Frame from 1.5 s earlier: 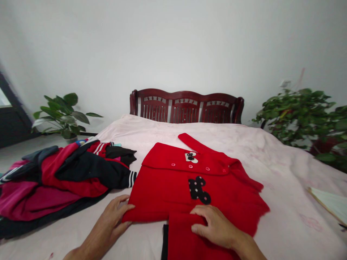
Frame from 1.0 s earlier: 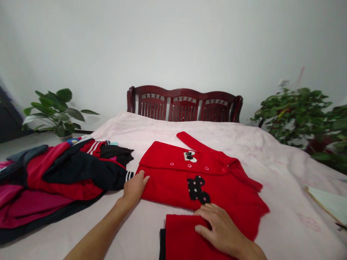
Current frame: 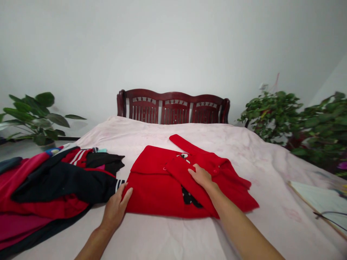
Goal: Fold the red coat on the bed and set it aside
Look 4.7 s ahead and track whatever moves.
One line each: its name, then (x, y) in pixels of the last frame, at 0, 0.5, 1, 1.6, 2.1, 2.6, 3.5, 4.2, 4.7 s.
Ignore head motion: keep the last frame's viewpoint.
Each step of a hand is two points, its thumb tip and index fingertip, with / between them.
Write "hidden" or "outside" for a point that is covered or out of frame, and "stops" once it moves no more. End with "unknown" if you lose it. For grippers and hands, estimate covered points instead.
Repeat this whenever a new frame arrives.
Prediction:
red coat: (185, 183) (184, 181) (180, 183) (179, 184) (179, 184) (179, 183) (178, 184) (179, 181) (179, 180)
left hand: (130, 187)/(131, 185) (117, 192)/(122, 204) (137, 203)/(131, 215) (134, 204)/(133, 206) (134, 205)/(133, 207) (133, 205)/(133, 207) (156, 175)/(154, 165) stops
right hand: (190, 168)/(193, 167) (206, 164)/(208, 163) (195, 177)/(197, 168) (227, 177)/(223, 177) (214, 166)/(212, 163) (207, 162)/(208, 156) (199, 155)/(200, 157) (203, 151)/(207, 150) (194, 147)/(195, 146)

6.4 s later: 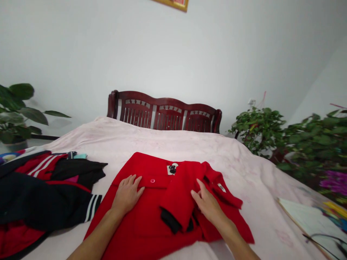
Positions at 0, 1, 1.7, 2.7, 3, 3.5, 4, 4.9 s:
red coat: (165, 202) (171, 197) (172, 198) (171, 199) (176, 196) (168, 199) (167, 199) (164, 200)
left hand: (143, 186)/(141, 177) (177, 198)/(178, 191) (176, 198)/(178, 193) (159, 168)/(160, 167) (172, 165)/(172, 165) (197, 185)/(197, 181) (203, 220)/(211, 211) outside/(166, 244)
right hand: (194, 192)/(195, 178) (186, 201)/(187, 187) (187, 195)/(183, 191) (206, 193)/(208, 188) (198, 175)/(200, 168) (201, 169)/(200, 165) (207, 167)/(207, 165) (202, 195)/(199, 187)

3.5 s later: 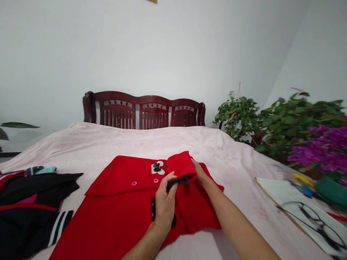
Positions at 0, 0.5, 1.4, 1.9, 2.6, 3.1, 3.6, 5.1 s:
left hand: (175, 179)/(175, 175) (185, 213)/(192, 202) outside/(147, 246) outside/(113, 247) outside/(110, 247) outside/(110, 248) outside/(111, 248) outside/(73, 259)
right hand: (183, 162)/(183, 159) (189, 159)/(189, 157) (186, 188)/(184, 180) (194, 209)/(191, 195) (203, 215)/(196, 203) (209, 211)/(199, 203) (193, 217)/(188, 200) (194, 217)/(190, 201)

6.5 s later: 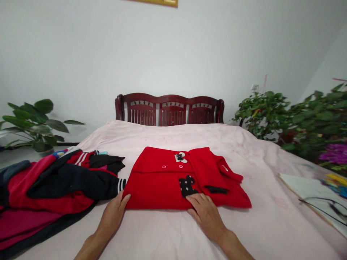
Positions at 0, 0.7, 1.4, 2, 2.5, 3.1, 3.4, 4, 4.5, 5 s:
red coat: (180, 179) (182, 178) (183, 178) (187, 177) (188, 178) (189, 178) (195, 174) (217, 176) stops
left hand: (129, 195)/(131, 193) (135, 184)/(132, 190) (138, 181)/(134, 187) (139, 170)/(139, 173) (145, 167)/(142, 170) (145, 161)/(145, 167) (160, 146)/(160, 147) (228, 148)/(226, 142) (211, 194)/(225, 184) (226, 204)/(229, 195)
right hand: (190, 209)/(186, 198) (191, 206)/(186, 198) (153, 216)/(149, 194) (158, 186)/(152, 175) (151, 198)/(149, 182) (149, 197)/(149, 181) (157, 165)/(161, 159) (232, 164)/(227, 158) (242, 169)/(235, 161) (241, 179)/(237, 177)

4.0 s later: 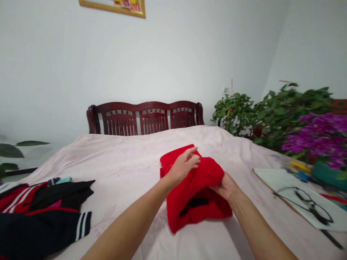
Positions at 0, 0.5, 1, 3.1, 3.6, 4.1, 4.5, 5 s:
red coat: (194, 188) (195, 184) (197, 186) (185, 206) (184, 203) (162, 183) (158, 203) (158, 202)
left hand: (199, 156)/(198, 149) (192, 207)/(205, 193) (207, 218)/(210, 206) (149, 194)/(144, 188) (145, 195)/(146, 192) (119, 188)/(120, 178) (109, 217)/(116, 207) (119, 196)/(115, 198)
right hand: (209, 170)/(204, 164) (219, 174)/(213, 166) (220, 183)/(217, 181) (204, 172)/(202, 170) (203, 178)/(201, 182) (200, 177)/(199, 172) (201, 198)/(199, 196) (195, 198)/(198, 197)

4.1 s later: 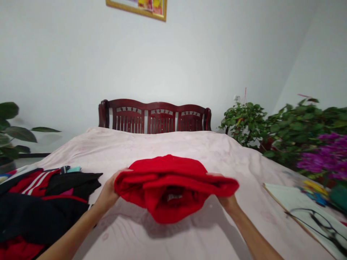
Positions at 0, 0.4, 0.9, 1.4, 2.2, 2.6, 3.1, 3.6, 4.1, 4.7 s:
red coat: (172, 185) (166, 205) (166, 204) (162, 201) (163, 201) (164, 201) (165, 206) stops
left hand: (129, 185)/(130, 174) (117, 212)/(124, 203) (129, 192)/(124, 194) (128, 187)/(126, 187) (131, 197)/(129, 196) (135, 189)/(136, 194) (133, 194)/(129, 193) (132, 193)/(132, 201) (131, 192)/(128, 200) (130, 193)/(128, 201)
right hand: (211, 184)/(210, 179) (209, 206)/(208, 204) (203, 205)/(205, 205) (204, 173)/(202, 173) (203, 192)/(203, 193) (199, 186)/(196, 188) (208, 189)/(208, 192) (205, 192)/(204, 191) (208, 196)/(206, 198) (210, 200)/(210, 207)

